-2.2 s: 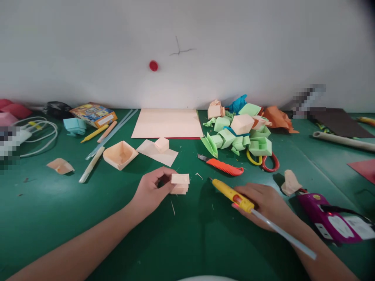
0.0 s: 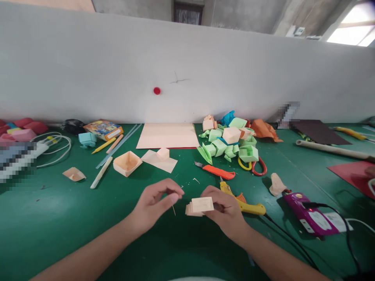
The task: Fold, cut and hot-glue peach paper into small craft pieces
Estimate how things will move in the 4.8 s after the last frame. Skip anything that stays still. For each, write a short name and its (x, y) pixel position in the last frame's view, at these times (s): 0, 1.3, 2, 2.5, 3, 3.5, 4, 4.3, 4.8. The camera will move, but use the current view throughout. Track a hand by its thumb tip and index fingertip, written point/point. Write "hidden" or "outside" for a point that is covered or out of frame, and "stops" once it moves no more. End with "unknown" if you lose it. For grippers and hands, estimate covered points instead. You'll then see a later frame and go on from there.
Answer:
accordion-folded peach paper strip: (199, 206) (210, 203) (213, 198) (213, 195) (213, 196) (212, 196) (210, 200) (209, 196) (217, 190)
large peach origami box: (127, 163) (130, 163) (141, 165) (161, 179) (175, 193) (176, 194) (186, 208) stops
small peach origami box: (163, 155) (163, 155) (163, 155) (163, 155) (163, 155) (163, 155) (163, 155) (164, 154) (185, 165)
left hand: (178, 192)/(181, 196) (132, 166)/(133, 153) (141, 172)/(143, 155) (158, 187)/(164, 166) (168, 205)/(173, 187) (174, 206)/(165, 209) (157, 171)/(161, 166) (164, 161)/(160, 147) (178, 169)/(185, 164)
right hand: (201, 206)/(201, 211) (209, 192)/(204, 195) (213, 189)/(222, 192) (211, 188)/(218, 189) (209, 190)/(213, 189) (208, 190)/(213, 193) (205, 197)/(210, 199) (207, 195)/(208, 198) (216, 187)/(220, 186)

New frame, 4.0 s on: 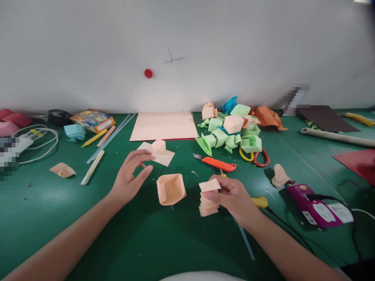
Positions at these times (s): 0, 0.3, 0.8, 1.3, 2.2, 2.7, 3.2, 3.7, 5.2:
accordion-folded peach paper strip: (209, 197) (207, 193) (217, 185) (213, 176) (190, 172) (189, 172) (184, 176) (185, 175) (191, 179)
small peach origami box: (159, 146) (158, 147) (181, 159) (183, 170) (184, 176) (183, 178) (181, 178) (181, 178) (183, 181)
left hand: (150, 166)/(155, 160) (159, 154)/(155, 139) (174, 163)/(182, 158) (181, 179)/(187, 164) (185, 187)/(186, 162) (184, 187)/(186, 161) (183, 188)/(186, 162) (186, 188)/(187, 164) (184, 188)/(186, 176)
right hand: (203, 194)/(208, 195) (205, 192)/(206, 195) (215, 182)/(219, 181) (222, 172)/(217, 179) (194, 169)/(191, 175) (197, 171)/(193, 179) (191, 170)/(189, 176) (190, 172)/(190, 180) (192, 184)/(186, 175)

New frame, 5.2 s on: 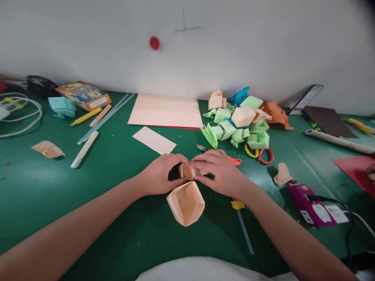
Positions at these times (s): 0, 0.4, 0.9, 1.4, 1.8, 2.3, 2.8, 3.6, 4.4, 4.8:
accordion-folded peach paper strip: (194, 171) (194, 168) (196, 170) (195, 168) (198, 164) (196, 166) (194, 165) (197, 164) (199, 167) (199, 167)
left hand: (187, 180)/(189, 167) (185, 178)/(188, 176) (187, 177)/(186, 176) (186, 177)/(187, 171) (184, 174)/(184, 171) (186, 173)/(186, 165) (182, 171)/(185, 169) (185, 173)/(187, 168) (178, 153)/(177, 156) (179, 155)/(176, 158)
right hand: (195, 176)/(189, 166) (195, 174)/(190, 169) (196, 175)/(190, 168) (200, 173)/(187, 159) (200, 169)/(192, 147) (198, 170)/(189, 159) (198, 170)/(189, 160) (200, 168)/(192, 159) (201, 172)/(191, 160) (201, 172)/(191, 160)

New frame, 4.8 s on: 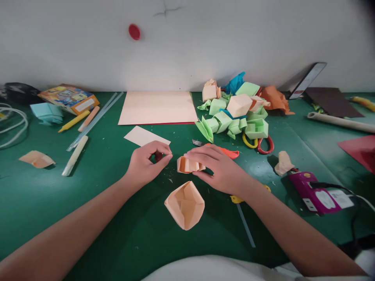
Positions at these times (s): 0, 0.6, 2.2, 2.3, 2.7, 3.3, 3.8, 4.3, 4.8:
yellow hot glue gun: (237, 199) (237, 199) (237, 199) (237, 199) (237, 199) (237, 199) (231, 184) (243, 155) (226, 181)
accordion-folded peach paper strip: (193, 165) (189, 162) (186, 163) (186, 162) (192, 158) (179, 156) (178, 157) (182, 161) (182, 167)
small peach origami box: (183, 165) (180, 165) (178, 164) (177, 164) (180, 160) (179, 167) (179, 169) (179, 173) (180, 175)
left hand: (171, 154)/(169, 157) (181, 170)/(185, 158) unknown
right hand: (195, 169)/(183, 158) (192, 173)/(182, 147) (191, 169)/(185, 159) (192, 168)/(185, 158) (191, 169)/(190, 143) (247, 165)/(238, 144) (253, 190)/(233, 178) (242, 166)/(222, 173) (220, 198)/(206, 189)

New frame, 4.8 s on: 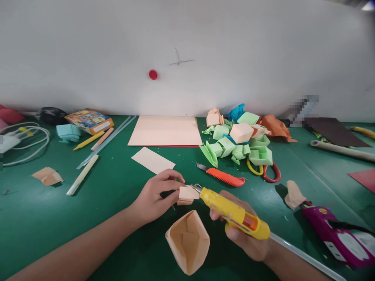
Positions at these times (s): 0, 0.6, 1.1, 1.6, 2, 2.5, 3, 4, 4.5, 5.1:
yellow hot glue gun: (236, 214) (223, 218) (224, 219) (225, 215) (226, 213) (229, 214) (231, 214) (229, 217) stops
left hand: (178, 189)/(188, 192) (182, 189)/(191, 191) (182, 189)/(190, 192) (181, 192)/(188, 193) (182, 192)/(187, 194) (181, 192)/(186, 193) (183, 185)/(179, 194) (182, 194)/(182, 199) (184, 196)/(186, 200) (184, 196)/(185, 200)
right hand: (230, 235)/(213, 222) (214, 237)/(210, 227) (211, 232)/(211, 227) (214, 226)/(213, 225) (215, 225)/(214, 225) (221, 229)/(213, 224) (222, 230)/(212, 223) (221, 233)/(212, 229) (216, 231)/(215, 235) (215, 231)/(217, 236)

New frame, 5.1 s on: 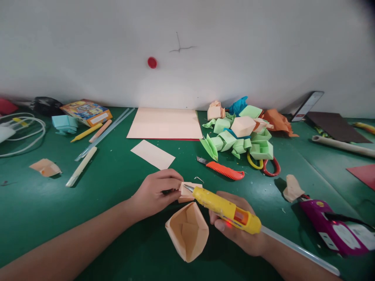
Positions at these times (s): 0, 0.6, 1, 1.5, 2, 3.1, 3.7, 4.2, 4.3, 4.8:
yellow hot glue gun: (228, 210) (228, 212) (229, 213) (229, 215) (231, 214) (233, 215) stops
right hand: (215, 222)/(216, 227) (213, 222)/(219, 226) (214, 225)/(220, 228) (218, 228)/(224, 228) (218, 225)/(226, 226) (218, 225)/(229, 228) (221, 224)/(231, 229) stops

